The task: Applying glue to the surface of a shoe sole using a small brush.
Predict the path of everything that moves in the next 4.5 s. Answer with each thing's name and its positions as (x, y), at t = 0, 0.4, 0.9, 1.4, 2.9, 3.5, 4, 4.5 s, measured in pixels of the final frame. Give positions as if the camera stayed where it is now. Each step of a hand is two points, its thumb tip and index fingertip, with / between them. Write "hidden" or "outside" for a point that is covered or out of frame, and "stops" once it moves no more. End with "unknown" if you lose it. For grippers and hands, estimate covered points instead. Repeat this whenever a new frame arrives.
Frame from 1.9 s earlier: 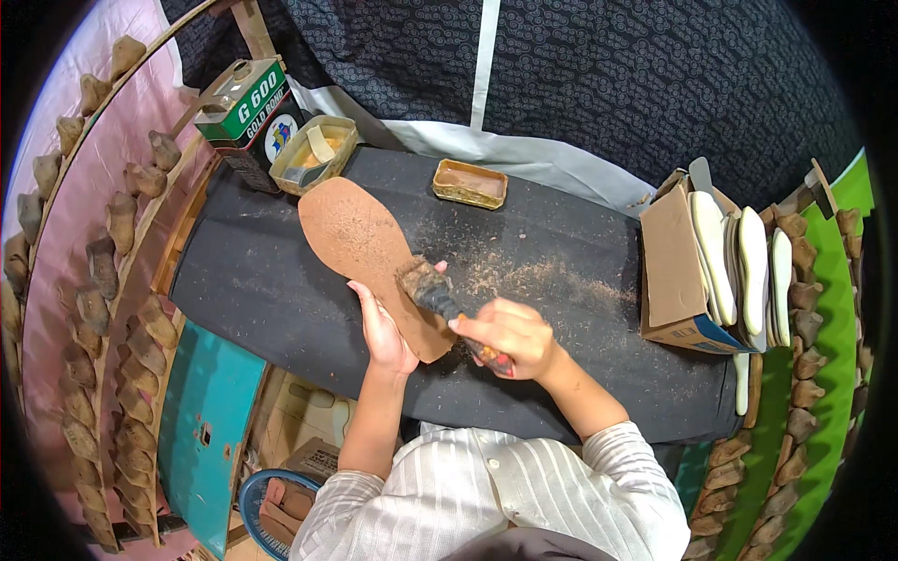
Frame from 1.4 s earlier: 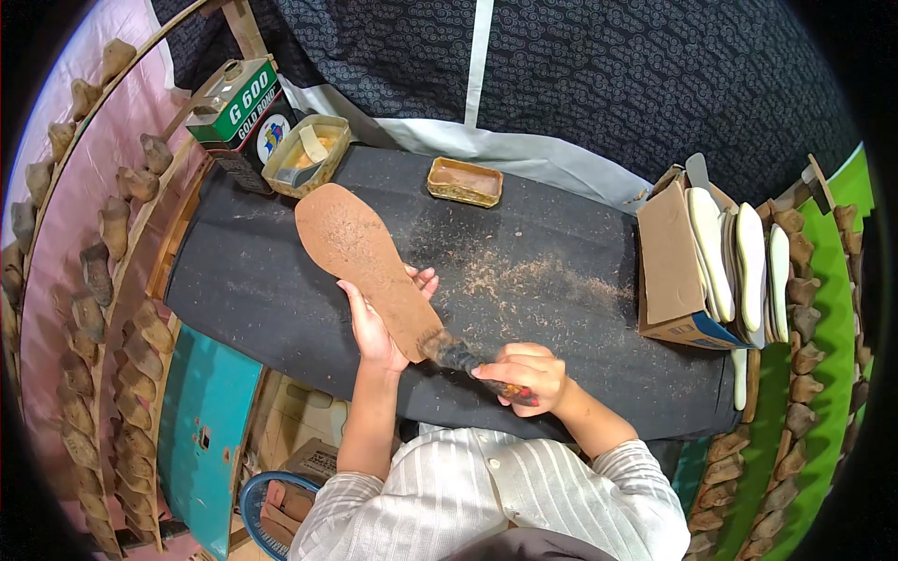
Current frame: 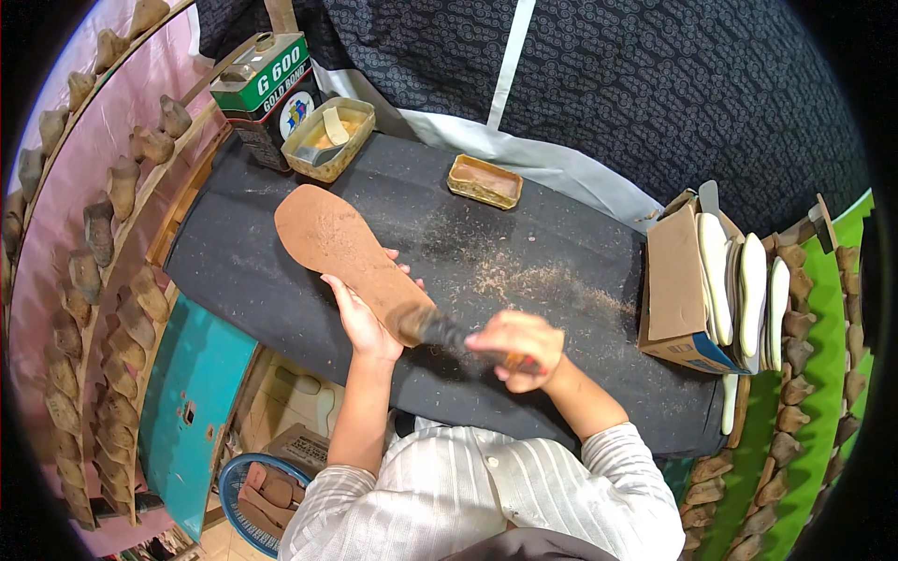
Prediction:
brown shoe sole: (354, 262) (349, 264) (351, 262) (356, 258) (377, 255) (380, 267) (382, 270) (408, 282)
glue brush with dark, red-tipped handle: (467, 342) (477, 358) (485, 356) (486, 345) (471, 368) (509, 186) (510, 192) (497, 190)
left hand: (320, 276)/(373, 245) (312, 279)/(362, 243) (317, 276)/(362, 241) (324, 272)/(378, 242) (347, 267)/(405, 253) (347, 282)/(405, 269) (348, 283)/(407, 271) (371, 292)/(434, 283)
right hand: (487, 356)/(474, 333) (484, 389)/(477, 358) (497, 381)/(488, 354) (505, 366)/(493, 339) (499, 381)/(477, 362) (527, 197)/(515, 180) (524, 209)/(523, 180) (498, 259)/(502, 241)

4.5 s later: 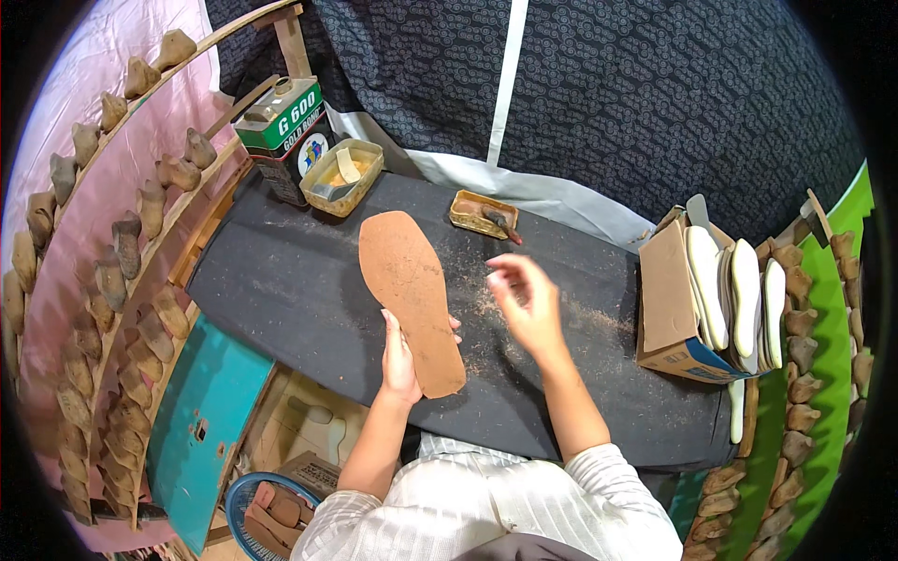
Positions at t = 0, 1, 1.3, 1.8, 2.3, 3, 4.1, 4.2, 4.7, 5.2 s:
brown shoe sole: (413, 302) (344, 449) (308, 499) (317, 551) (289, 532) (300, 497) (289, 508) (289, 508) (289, 508) hidden
left hand: (380, 310)/(437, 303) (353, 482)/(331, 450) (331, 544)/(316, 520) outside (323, 559)/(315, 549) (333, 525)/(307, 513) outside outside (340, 533)/(334, 531) (495, 465)/(490, 463)
right hand: (492, 278)/(496, 262) (352, 450)/(347, 433) (314, 508)/(308, 491) (336, 558)/(330, 546) (305, 533)/(305, 526) (316, 497)/(320, 491) (300, 546)/(299, 542) (304, 551)/(302, 547) (412, 545)/(418, 544) (650, 446)/(658, 448)

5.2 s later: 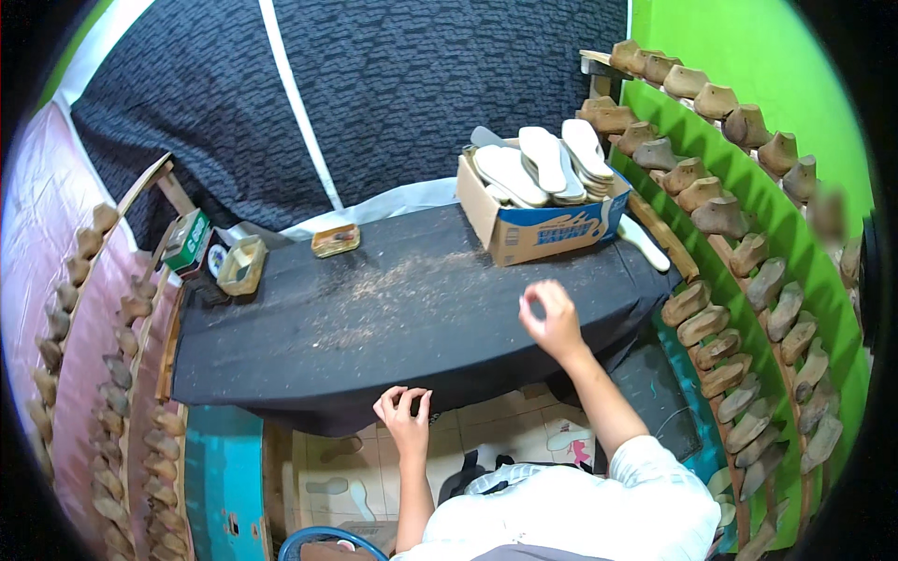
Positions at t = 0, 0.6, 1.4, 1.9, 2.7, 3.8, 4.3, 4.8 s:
glue brush with dark, red-tipped handle: (345, 236) (345, 236) (345, 236) (345, 236) (338, 233) (337, 246) (345, 249) (361, 256)
brown shoe sole with white reverse side: (543, 157) (548, 157) (354, 253) (304, 286) (315, 282) (327, 284) (330, 280) (338, 282)
left hand: (428, 396)/(421, 394) (409, 324)/(406, 320) (328, 292)/(343, 287) (282, 297)/(312, 280) (298, 294)/(330, 288) (306, 297)/(344, 294) (310, 298)/(348, 292) (316, 301)/(355, 293)
right hand: (526, 302)/(531, 297) (547, 188)/(559, 169) (394, 269)/(381, 276) (364, 271)/(381, 259) (339, 241)/(341, 232) (343, 261)/(342, 246) (355, 264)/(350, 249) (370, 272)/(366, 255)

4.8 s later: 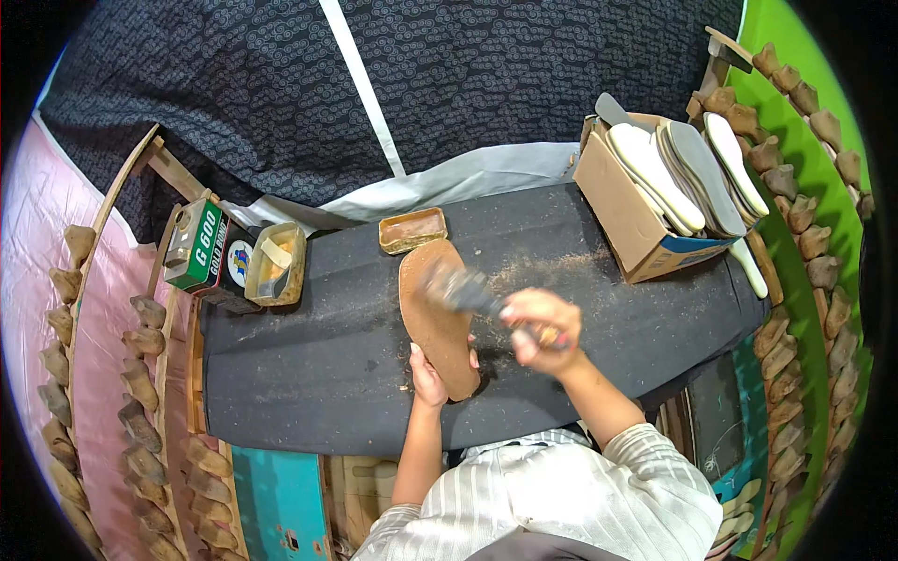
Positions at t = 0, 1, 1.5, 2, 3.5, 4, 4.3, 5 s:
glue brush with dark, red-tipped handle: (497, 307) (485, 243) (435, 224) (405, 287) (428, 320) (418, 305) (430, 222) (429, 227)
brown shoe sole with white reverse side: (438, 318) (416, 335) (371, 368) (369, 346) (374, 341) (371, 338) (362, 340) (363, 340)
left hand: (403, 343)/(455, 324) (385, 361)/(433, 338) (346, 396)/(386, 366) (335, 372)/(380, 341) (338, 367)/(392, 347) (337, 363)/(388, 342) (328, 366)/(377, 342) (332, 365)/(379, 342)
right hand: (510, 331)/(507, 310) (489, 257)/(490, 238) (427, 226)/(432, 216) (420, 301)/(414, 280) (439, 340)/(437, 318) (431, 320)/(429, 302) (430, 229)/(435, 217) (428, 229)/(432, 219)

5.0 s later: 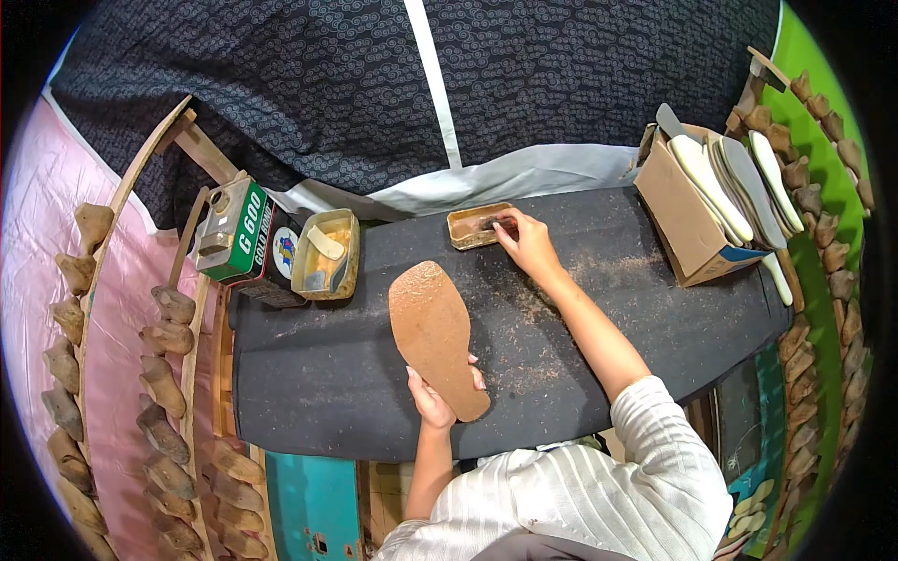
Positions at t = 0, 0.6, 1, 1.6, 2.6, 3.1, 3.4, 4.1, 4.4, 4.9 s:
glue brush with dark, red-tipped handle: (498, 223) (489, 321) (491, 352) (482, 360) (515, 358) (508, 352) (497, 346) (508, 222) (500, 241) (509, 352)
brown shoe sole with white reverse side: (436, 339) (441, 333) (443, 330) (439, 327) (424, 326) (429, 326) (429, 327) (416, 334) (418, 332) (427, 333)
left hand: (401, 367)/(453, 341) (400, 356)/(448, 329) (387, 361)/(436, 323) (379, 363)/(430, 316) (371, 362)/(421, 319) (389, 349)/(443, 323) (391, 350)/(446, 325) (379, 359)/(431, 332) (381, 357)/(434, 334) (388, 357)/(440, 329)
right hand: (499, 224)/(502, 215) (503, 338)/(499, 314) (505, 377)/(501, 354) (499, 382)/(492, 362) (521, 373)/(514, 354) (518, 364)/(507, 345) (511, 355)/(505, 334) (505, 228)/(509, 218) (509, 259)/(508, 238) (524, 370)/(514, 347)

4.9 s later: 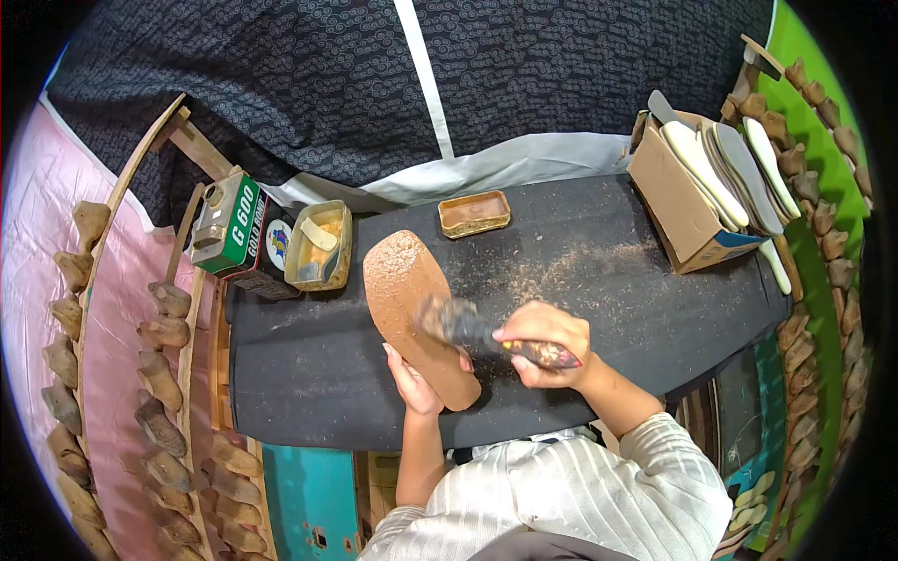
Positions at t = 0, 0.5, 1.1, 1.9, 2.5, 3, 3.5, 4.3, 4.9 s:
glue brush with dark, red-tipped handle: (497, 337) (491, 340) (508, 354) (496, 298) (504, 219) (492, 207) (482, 281) (484, 366) (492, 365)
brown shoe sole with white reverse side: (418, 320) (425, 325) (428, 323) (425, 319) (405, 326) (396, 324) (404, 304) (389, 299) (386, 302)
left hand: (379, 345)/(431, 316) (381, 349)/(433, 319) (386, 343)/(439, 314) (384, 344)/(444, 321) (369, 348)/(421, 325) (361, 347)/(415, 326) (369, 325)/(417, 295) (360, 327)/(408, 291) (353, 329)/(396, 291)
right hand: (513, 355)/(501, 330) (515, 364)/(502, 346) (518, 362)/(509, 343) (511, 330)/(507, 307) (507, 226)/(503, 220) (488, 208)/(493, 203) (494, 301)/(488, 279) (497, 378)/(486, 364) (503, 381)/(491, 367)

